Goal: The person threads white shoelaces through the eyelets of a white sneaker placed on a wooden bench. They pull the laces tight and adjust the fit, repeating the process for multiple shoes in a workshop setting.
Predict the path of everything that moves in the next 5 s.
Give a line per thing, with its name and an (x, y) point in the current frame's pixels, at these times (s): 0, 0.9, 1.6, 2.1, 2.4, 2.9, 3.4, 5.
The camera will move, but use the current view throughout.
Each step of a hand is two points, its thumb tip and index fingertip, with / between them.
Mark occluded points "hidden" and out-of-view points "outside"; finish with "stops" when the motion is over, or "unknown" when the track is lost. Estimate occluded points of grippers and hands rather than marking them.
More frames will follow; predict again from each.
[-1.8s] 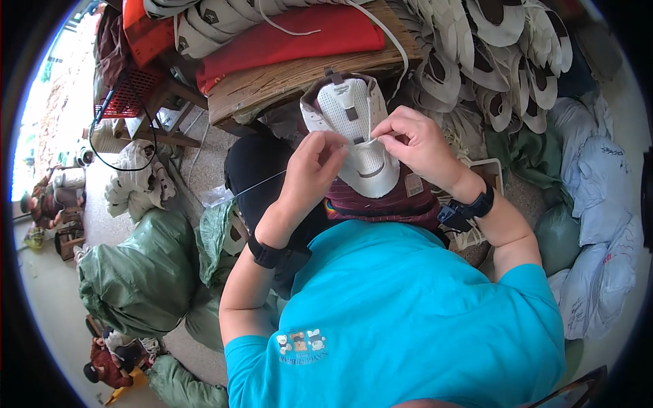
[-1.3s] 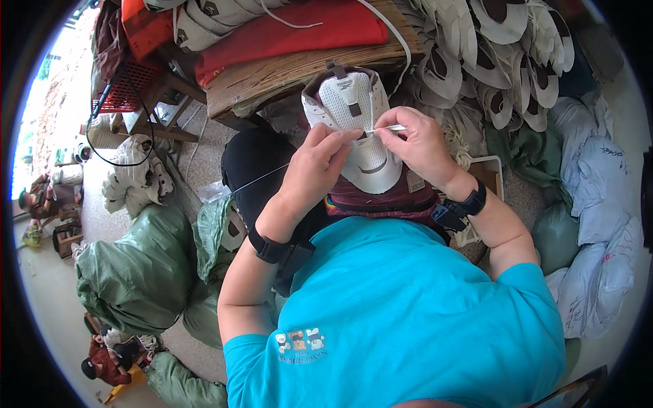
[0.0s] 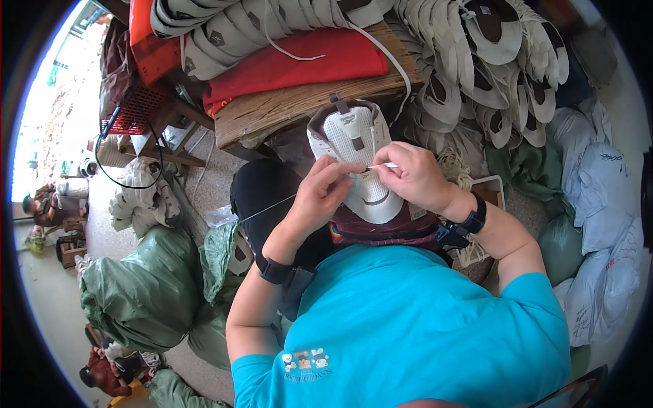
white shoelace: (375, 166) (379, 167) (288, 173) (293, 206) (311, 194) (379, 166) (387, 163) (351, 173)
left hand: (349, 185)/(363, 169) (364, 177)/(361, 168) (202, 195)/(196, 194) (179, 228)/(180, 225) (277, 158)/(287, 148) (342, 176)/(350, 186) (344, 178)/(339, 190) (340, 133)/(347, 141)
right hand: (380, 171)/(381, 165) (378, 168)/(381, 160) (376, 168)/(374, 160) (384, 170)/(383, 157) (391, 173)/(389, 161) (451, 169)/(454, 171) (529, 156)/(526, 148) (380, 159)/(380, 156)

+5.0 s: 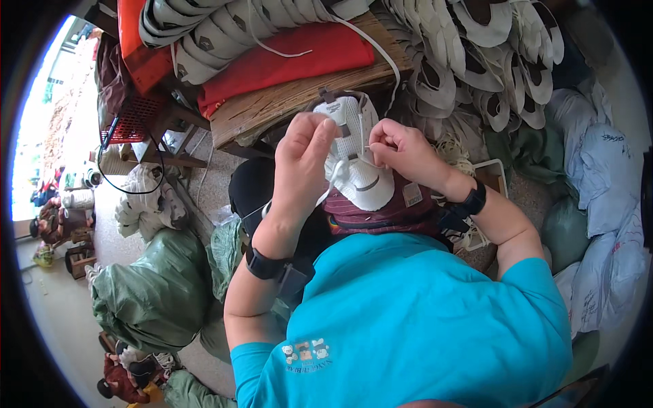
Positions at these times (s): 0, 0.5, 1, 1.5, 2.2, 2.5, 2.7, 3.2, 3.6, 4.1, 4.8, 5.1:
white shoelace: (345, 163) (293, 181) (299, 179) (303, 176) (359, 152) (345, 168) (350, 158) (343, 168) (350, 156) (336, 169) (314, 90) (320, 139)
left hand: (330, 125)/(338, 132) (354, 137)/(357, 139) (373, 141)/(362, 143) (382, 147)/(376, 143) (346, 124)/(340, 122) (328, 119)/(317, 106) (320, 124)/(314, 111) (318, 138)/(316, 133) (342, 140)/(337, 133) (328, 135)/(321, 118) (288, 116)/(333, 127) (295, 90)/(330, 94)
right hand: (374, 148)/(373, 145) (378, 150)/(369, 136) (387, 152)/(377, 135) (388, 149)/(385, 137) (375, 139)/(378, 135) (360, 124)/(361, 130) (369, 122)/(357, 113) (367, 150)/(359, 146) (372, 142)/(352, 141) (343, 138)/(335, 134) (367, 22)/(360, 7) (353, 166)/(353, 155)

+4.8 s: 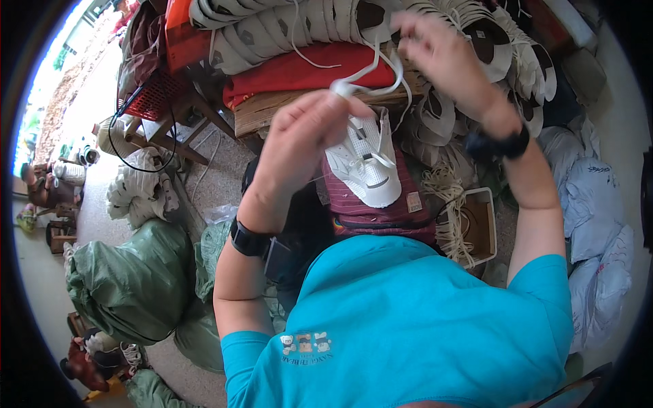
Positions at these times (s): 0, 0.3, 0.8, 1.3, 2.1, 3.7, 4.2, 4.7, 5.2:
white shoelace: (359, 90) (353, 133) (374, 89) (336, 113) (378, 151) (366, 160) (359, 162) (366, 158) (381, 150)
left hand: (344, 100)/(374, 118) (342, 87)/(367, 98) (327, 30)/(382, 41) (233, 79)/(249, 77) (157, 196)/(161, 188) (347, 168)/(339, 172) (339, 166)/(341, 153) (361, 123)/(357, 131) (381, 147)/(381, 142)
right hand: (406, 47)/(401, 35) (366, 171)/(367, 161) (360, 196)/(360, 193) (394, 108)/(377, 98) (522, 112)/(518, 104) (388, 154)/(391, 151) (384, 154)/(384, 149) (390, 151)/(383, 132) (395, 150)/(397, 136)

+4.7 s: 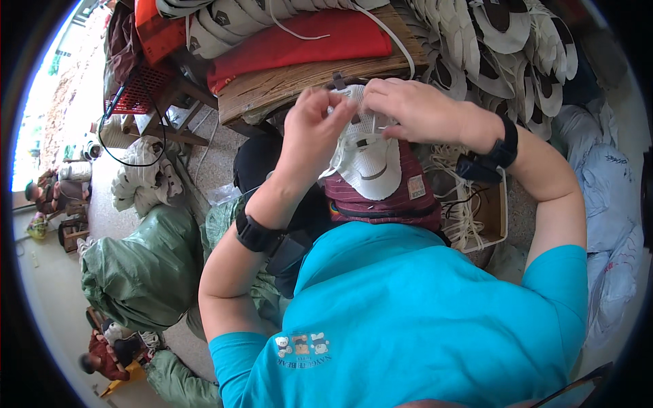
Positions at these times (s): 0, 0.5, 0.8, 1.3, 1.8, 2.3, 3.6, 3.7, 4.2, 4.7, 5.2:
white shoelace: (357, 141) (376, 129) (346, 138) (352, 128) (368, 120) (363, 127) (357, 135) (356, 135) (358, 135) (354, 137) (358, 134)
left hand: (348, 103)/(345, 111) (376, 126)/(376, 120) (302, 51)/(314, 51) (184, 116)/(189, 109) (347, 132)/(340, 126) (293, 130)/(292, 131) (324, 138)/(332, 144) (325, 141)/(333, 148) (330, 139)/(328, 145) (322, 137)/(322, 124) (341, 100)/(341, 112)
right hand: (386, 131)/(376, 111) (392, 129)/(393, 113) (385, 123)/(385, 115) (434, 25)/(427, 30) (469, 21)/(458, 21) (547, 22)/(537, 16) (386, 125)/(389, 138) (386, 126)/(390, 136) (388, 119)/(396, 120) (378, 122)/(385, 116) (383, 120)/(386, 106)

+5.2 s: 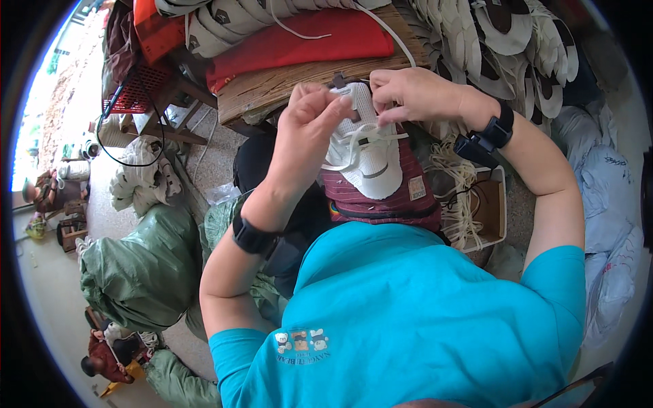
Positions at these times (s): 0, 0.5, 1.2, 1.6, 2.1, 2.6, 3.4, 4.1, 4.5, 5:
white shoelace: (360, 135) (352, 139) (359, 137) (361, 135) (359, 137) (352, 137) (368, 135) (364, 134) (335, 114) (354, 132)
left hand: (344, 102)/(344, 113) (307, 106)/(321, 106) (336, 123)/(340, 121) (342, 125)/(336, 118) (339, 128)/(332, 122) (320, 130)/(322, 126) (339, 132)/(336, 128) (338, 125)/(329, 121) (344, 129)/(338, 126) (335, 150)/(323, 144)
right hand: (385, 121)/(388, 107) (349, 98)/(358, 103) (362, 119)/(355, 104) (373, 114)/(361, 96) (360, 117)/(348, 105) (273, 93)/(270, 96) (310, 87)/(304, 91) (350, 86)/(346, 83) (368, 127)/(370, 116) (376, 118)/(381, 113)

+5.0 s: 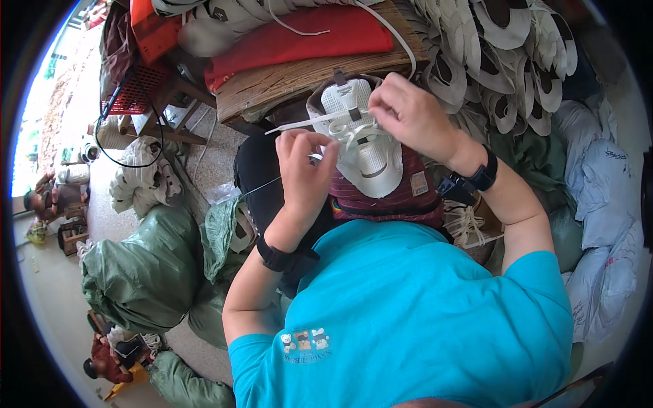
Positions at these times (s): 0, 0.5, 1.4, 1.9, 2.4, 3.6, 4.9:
white shoelace: (355, 128) (362, 123) (359, 127) (360, 128) (351, 121) (366, 119) (351, 126)
left hand: (335, 146)/(323, 140) (340, 144)/(334, 147) (326, 129)/(316, 123) (329, 140)/(324, 138) (161, 149)/(158, 159) (338, 150)/(354, 131) (303, 137)/(310, 154)
right hand: (376, 113)/(381, 107) (424, 69)/(431, 67) (385, 137)/(391, 125) (394, 134)/(398, 142) (392, 106)/(391, 115) (403, 116)/(395, 107) (369, 121)/(369, 110)

